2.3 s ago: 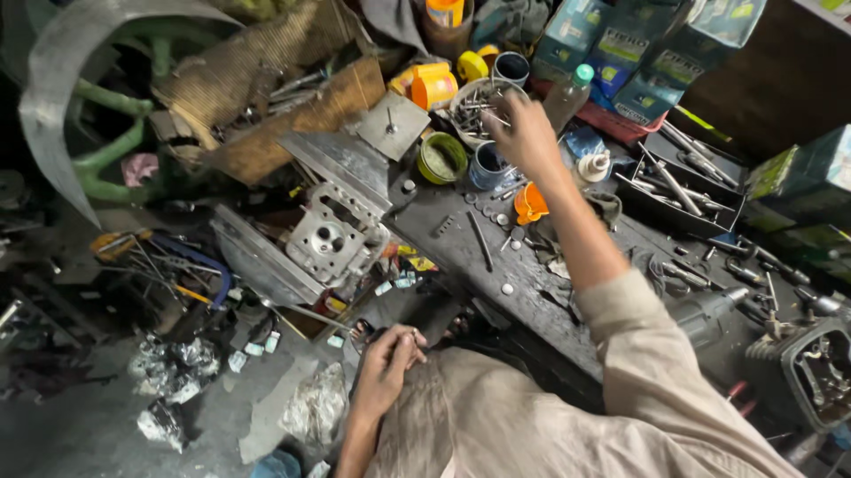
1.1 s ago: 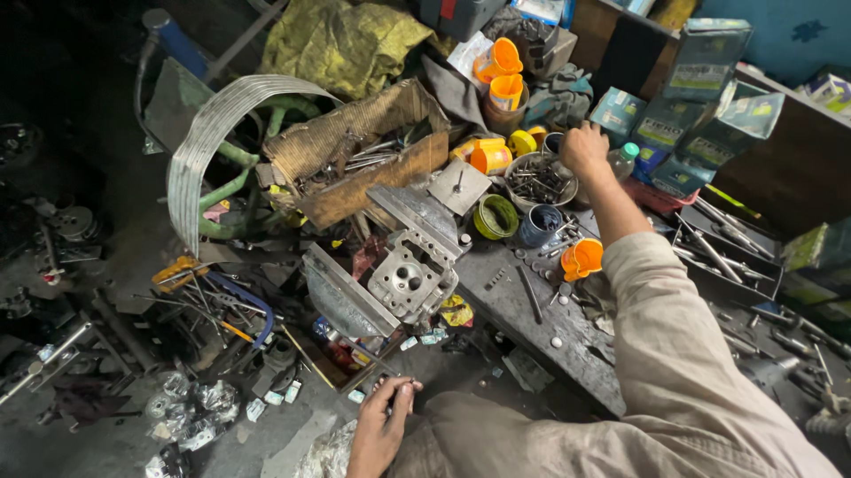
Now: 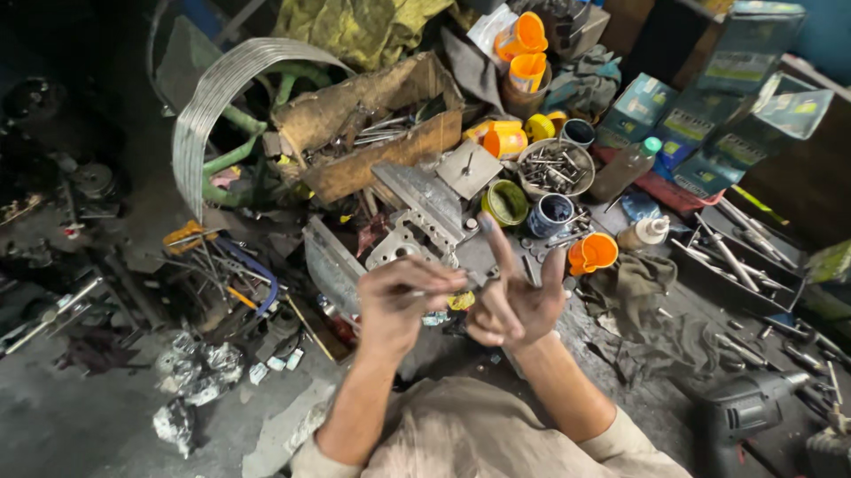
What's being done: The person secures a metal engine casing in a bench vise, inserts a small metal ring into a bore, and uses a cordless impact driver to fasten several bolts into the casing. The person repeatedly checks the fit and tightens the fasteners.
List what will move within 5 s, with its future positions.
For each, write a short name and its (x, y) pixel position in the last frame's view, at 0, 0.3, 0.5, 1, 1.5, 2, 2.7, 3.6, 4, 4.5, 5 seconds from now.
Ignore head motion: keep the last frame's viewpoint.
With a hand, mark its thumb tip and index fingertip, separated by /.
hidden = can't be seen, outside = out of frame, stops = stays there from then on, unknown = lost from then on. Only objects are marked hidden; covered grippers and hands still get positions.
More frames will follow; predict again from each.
metal engine valve: (445, 291) (484, 289) (482, 276) (463, 250) (476, 281) (467, 262) (506, 295) (441, 266) (347, 268) (233, 272) (264, 216)
left hand: (447, 298)/(438, 289) (488, 296)/(479, 295) (470, 279)/(474, 281) (459, 264)/(443, 265) (471, 292)/(453, 286) (464, 273)/(440, 271) (493, 294)/(490, 299) (432, 271)/(410, 261) (334, 280)/(315, 269) (214, 275)/(204, 266) (231, 246)/(224, 242)
right hand: (566, 247)/(486, 224) (574, 288)/(501, 253) (564, 309)/(495, 248) (481, 308)/(478, 246) (560, 285)/(488, 241) (516, 327)/(490, 252) (581, 301)/(521, 245) (447, 324)/(447, 299) (384, 326)/(392, 249) (266, 339)/(316, 274) (273, 245)/(306, 244)

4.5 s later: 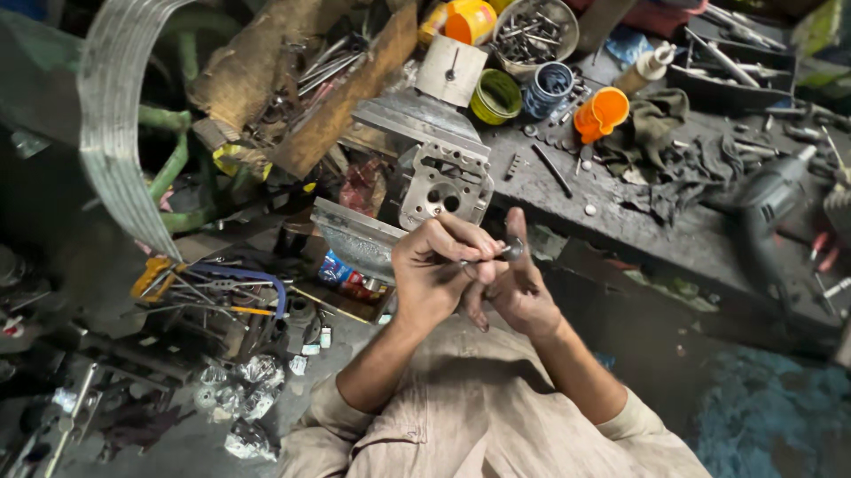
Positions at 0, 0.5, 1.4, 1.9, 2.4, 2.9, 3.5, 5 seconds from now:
metal engine valve: (508, 250) (472, 185) (426, 74) (453, 82) (479, 97) (479, 91) (489, 82) (485, 97)
thin black tube: (552, 170) (552, 170) (552, 170) (552, 170) (552, 170) (559, 144) (500, 226) hidden
left hand: (490, 262)/(464, 258) (478, 227)/(486, 224) (354, 85)/(336, 77) (381, 94)/(369, 88) (420, 103)/(414, 99) (509, 129)/(486, 88) (511, 101)/(501, 67) (493, 87)/(492, 60)
right hand: (524, 301)/(524, 223) (494, 210)/(503, 197) (432, 86)/(429, 60) (476, 111)/(439, 89) (493, 114)/(492, 97) (560, 83)/(563, 76) (509, 131)/(501, 129) (509, 152)/(500, 138)

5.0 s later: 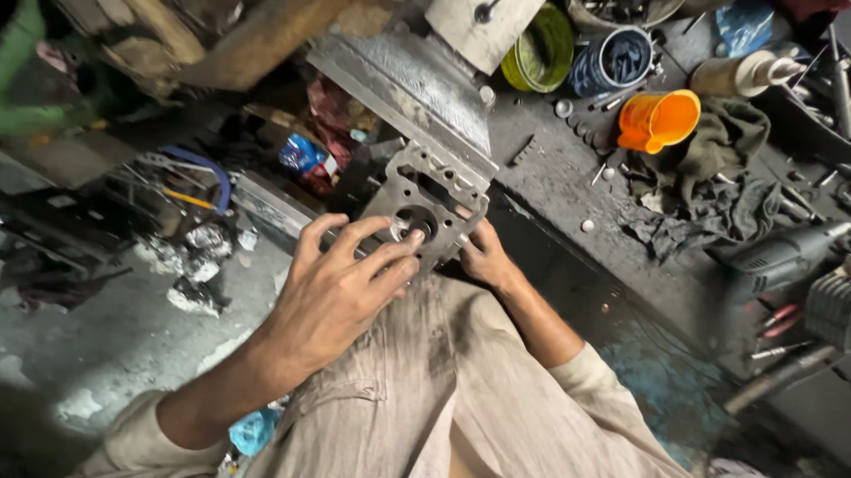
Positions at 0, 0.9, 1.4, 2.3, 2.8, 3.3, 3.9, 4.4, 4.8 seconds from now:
metal engine valve: (420, 230) (434, 249) (436, 305) stops
plastic oil bottle with green cap: hidden hidden (743, 74) (743, 74) (787, 84) (724, 178) (633, 313) (663, 382) (756, 346)
left hand: (402, 298)/(411, 262) (426, 335)/(435, 288) (480, 447)/(509, 411) (440, 367)/(436, 326) (414, 336)/(407, 301) (426, 298)/(422, 268) (425, 299)/(422, 268) (427, 311)/(429, 283) (423, 295)/(422, 270)
right hand: (456, 235)/(453, 212) (457, 247)/(446, 229) (720, 223)/(730, 213) (763, 228)/outside (784, 145)/outside unknown

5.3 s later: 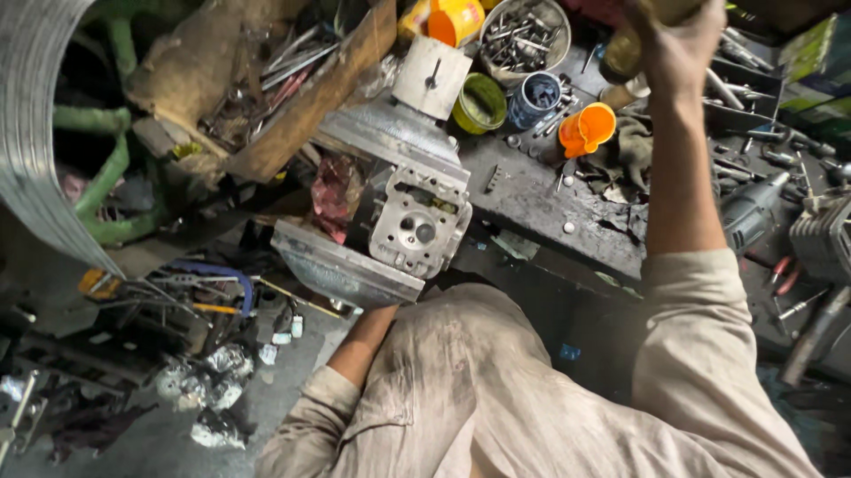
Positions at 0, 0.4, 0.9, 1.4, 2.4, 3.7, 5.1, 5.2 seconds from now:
metal engine valve: (425, 232) (425, 232) (425, 232) (425, 224) (433, 220) (438, 209) stops
plastic oil bottle with green cap: (642, 29) outside outside stops
left hand: (423, 249)/(419, 235) (418, 247)/(415, 237) (418, 242)/(418, 235) (434, 229)/(436, 219) (448, 239)/(455, 230) (452, 229)/(450, 214) (458, 232)/(454, 219) (455, 232)/(454, 220)
right hand: (629, 9)/outside outside (506, 149)/(513, 131) (449, 208)/(463, 179) (452, 178)/(485, 140) (451, 175)/(475, 140) (472, 159)/(489, 117) (480, 156)/(489, 117)

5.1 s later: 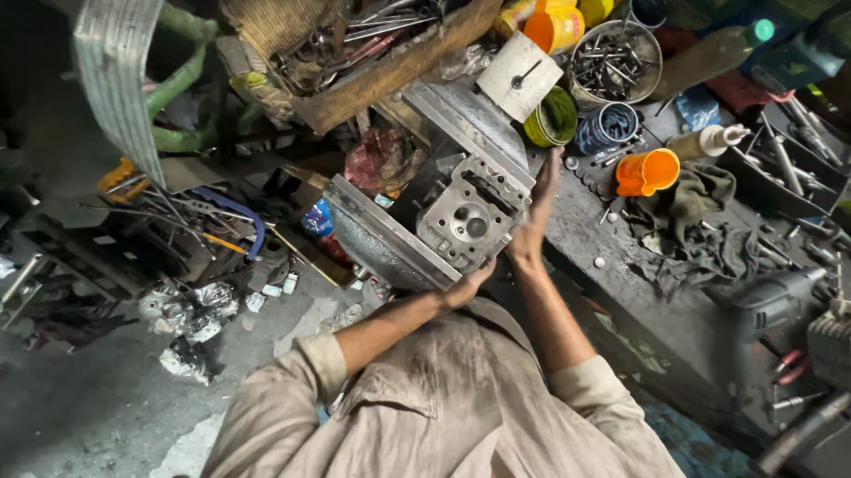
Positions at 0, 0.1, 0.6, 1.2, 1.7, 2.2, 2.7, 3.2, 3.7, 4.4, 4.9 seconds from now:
metal engine valve: (476, 227) (473, 227) (473, 227) (473, 227) (473, 227) (472, 229) (476, 229) (473, 231) (476, 227) (466, 235) (462, 240)
left hand: (482, 253)/(481, 238) (479, 252)/(480, 239) (450, 253)/(453, 243) (435, 244)/(436, 235) (440, 237)/(440, 228) (438, 237)/(437, 228) (441, 239)/(441, 228) (471, 235)/(469, 220) (474, 250)/(471, 234) (475, 230)/(472, 216) (480, 248)/(477, 233)
right hand: (528, 193)/(556, 155) (540, 194)/(561, 158) (504, 263)/(487, 236) (481, 269)/(479, 241) (482, 257)/(476, 224) (477, 267)/(471, 229) (533, 226)/(538, 206) (490, 225)/(511, 200) (492, 208)/(504, 184) (492, 228)/(517, 197) (512, 230)/(539, 198)

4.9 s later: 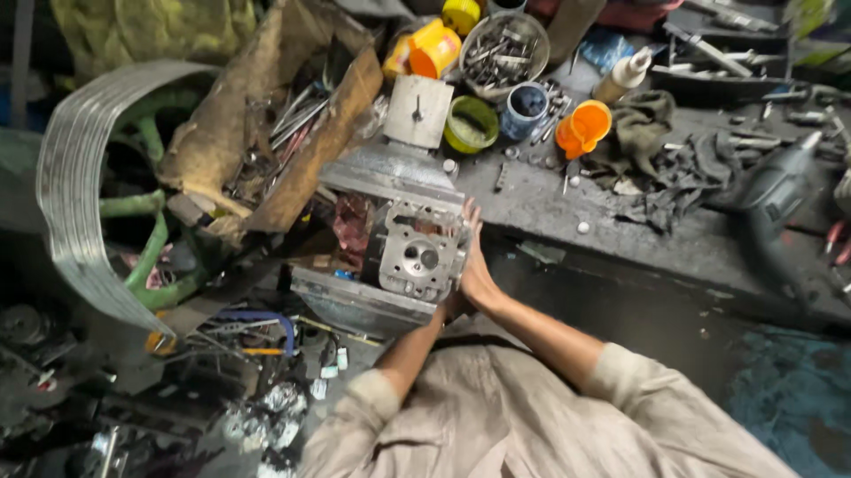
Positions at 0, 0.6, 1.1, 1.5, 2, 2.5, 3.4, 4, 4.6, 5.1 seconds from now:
metal engine valve: (428, 259) (435, 250) (439, 244) (441, 241) (439, 241) (440, 236) (440, 240) (425, 238) stops
grey electric drill: (775, 190) (775, 190) (775, 190) (775, 190) (775, 190) (775, 190) (775, 190) (775, 190) (775, 190) (819, 170)
left hand: (449, 258)/(444, 246) (470, 260)/(466, 246) (479, 247)/(475, 232) (478, 241)/(475, 226) (479, 234)/(476, 218) (474, 234)/(472, 219) (463, 284)/(474, 269) (467, 320)/(466, 311) (676, 273)/(662, 265) (762, 251)/(757, 256)
right hand: (447, 236)/(462, 195) (475, 208)/(488, 168) (488, 218)/(492, 180) (476, 214)/(493, 173) (478, 231)/(494, 191) (468, 240)/(488, 197) (470, 238)/(474, 208) (482, 276)/(481, 257) (847, 258)/outside outside

